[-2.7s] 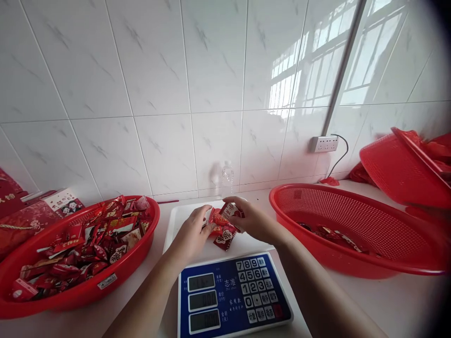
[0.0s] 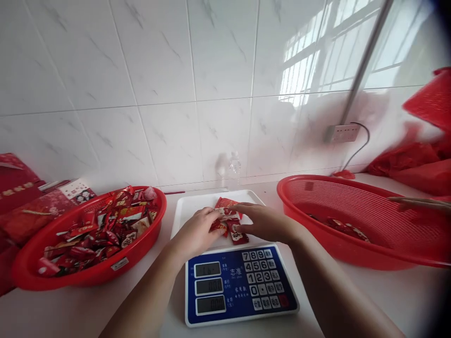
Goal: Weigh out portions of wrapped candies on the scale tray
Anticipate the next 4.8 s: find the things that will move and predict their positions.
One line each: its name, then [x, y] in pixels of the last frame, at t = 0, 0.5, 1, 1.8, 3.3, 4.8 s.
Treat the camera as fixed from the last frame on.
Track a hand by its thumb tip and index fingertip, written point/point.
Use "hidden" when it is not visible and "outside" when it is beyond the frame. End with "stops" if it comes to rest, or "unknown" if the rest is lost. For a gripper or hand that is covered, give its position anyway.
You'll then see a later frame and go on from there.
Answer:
left hand: [227, 229]/[232, 221] [140, 227]/[142, 227] [130, 243]/[132, 244] [223, 210]/[218, 202] [223, 206]/[218, 197] [230, 205]/[221, 193]

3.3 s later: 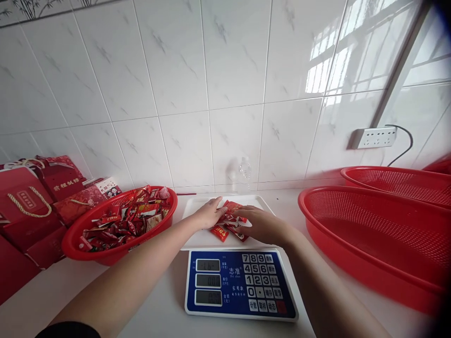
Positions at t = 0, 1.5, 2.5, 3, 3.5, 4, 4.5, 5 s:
small dark red candy packet: hidden hidden hidden hidden hidden [183, 197] [209, 217] [209, 217]
left hand: [226, 207]/[223, 198] [230, 206]/[224, 195] [187, 204]/[189, 197] [145, 241]/[145, 235] [146, 241]/[146, 236] [184, 202]/[183, 202] [221, 195]/[218, 192] [190, 184]/[189, 178]
right hand: [236, 228]/[227, 219] [241, 201]/[237, 193] [243, 213]/[238, 205] [239, 217]/[235, 206] [238, 219]/[233, 207] [241, 217]/[235, 206] [257, 189]/[261, 167] [229, 226]/[226, 201]

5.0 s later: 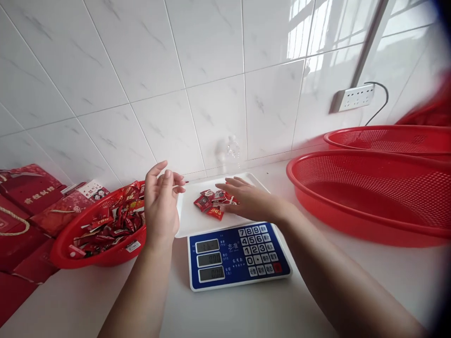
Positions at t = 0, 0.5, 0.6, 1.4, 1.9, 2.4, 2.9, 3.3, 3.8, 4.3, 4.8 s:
handful of red wrapped candies: [216, 204] [216, 204] [216, 204] [216, 204] [216, 204] [216, 204] [205, 195] [202, 195] [212, 189] [309, 163] hidden
small bunch of red candies: hidden [184, 206] [176, 209] [173, 190] [283, 162] [364, 224] [364, 224] [364, 224] [364, 224] hidden hidden
left hand: [172, 172]/[170, 165] [153, 175]/[157, 169] [149, 175]/[154, 170] [148, 178]/[153, 170] [150, 176]/[155, 171] [150, 177]/[155, 171] [149, 176]/[152, 169] [155, 177]/[158, 170] [158, 177]/[157, 168] [166, 180]/[164, 171] [182, 184]/[184, 177]
right hand: [221, 207]/[216, 184] [208, 217]/[204, 197] [209, 212]/[203, 201] [216, 178]/[219, 181] [293, 160]/[296, 164] [221, 198]/[227, 185] [188, 201]/[199, 193] [195, 196]/[203, 196] [208, 189]/[215, 194] [301, 162]/[308, 172] [273, 182]/[270, 171]

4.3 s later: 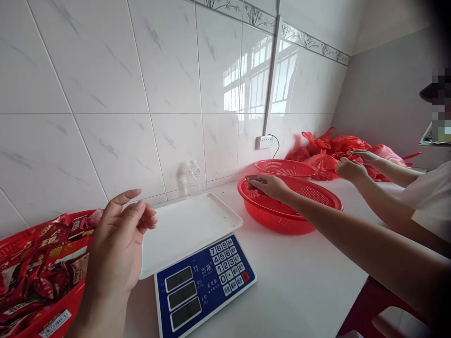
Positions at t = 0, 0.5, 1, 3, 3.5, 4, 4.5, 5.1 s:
pair of small red candies: hidden hidden hidden hidden hidden hidden [3, 265] [25, 261]
left hand: [146, 202]/[141, 192] [162, 205]/[161, 198] [182, 227]/[184, 222] unknown
right hand: [249, 182]/[254, 190] [234, 199]/[230, 191] [188, 220]/[182, 213] [202, 207]/[197, 199] [201, 208]/[196, 200] [197, 210]/[193, 204] stops

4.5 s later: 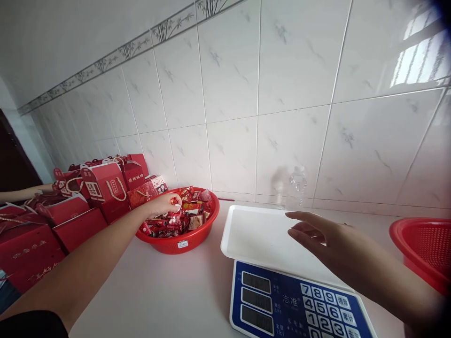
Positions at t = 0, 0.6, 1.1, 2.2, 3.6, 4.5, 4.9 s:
pair of small red candies: [174, 201] [179, 203] [194, 216] [270, 229] [269, 239] stops
cream and red candy packet: hidden hidden hidden [300, 228] [301, 239] stops
red and yellow wrapped candy: hidden hidden hidden hidden [194, 210] [262, 215] [274, 216]
left hand: [178, 212]/[181, 206] [187, 211]/[187, 209] [201, 226]/[198, 224] [281, 218]/[280, 205] [193, 219]/[196, 211] [263, 222]/[266, 213] [286, 242]/[292, 241]
right hand: [292, 229]/[286, 220] [293, 229]/[287, 219] [294, 229]/[288, 218] [303, 224]/[298, 213] [299, 236]/[291, 221] [303, 237]/[293, 229] [304, 244]/[295, 239]

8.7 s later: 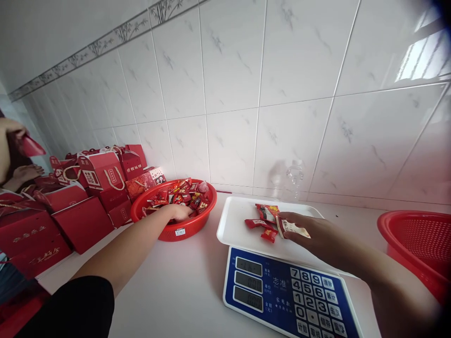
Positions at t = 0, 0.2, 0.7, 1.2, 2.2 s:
red candy packets: hidden [192, 202] [259, 198] [290, 236] [290, 236]
right hand: [283, 228]/[275, 218] [283, 229]/[275, 218] [276, 210]/[269, 194] [289, 212]/[283, 207] [305, 211]/[298, 200]

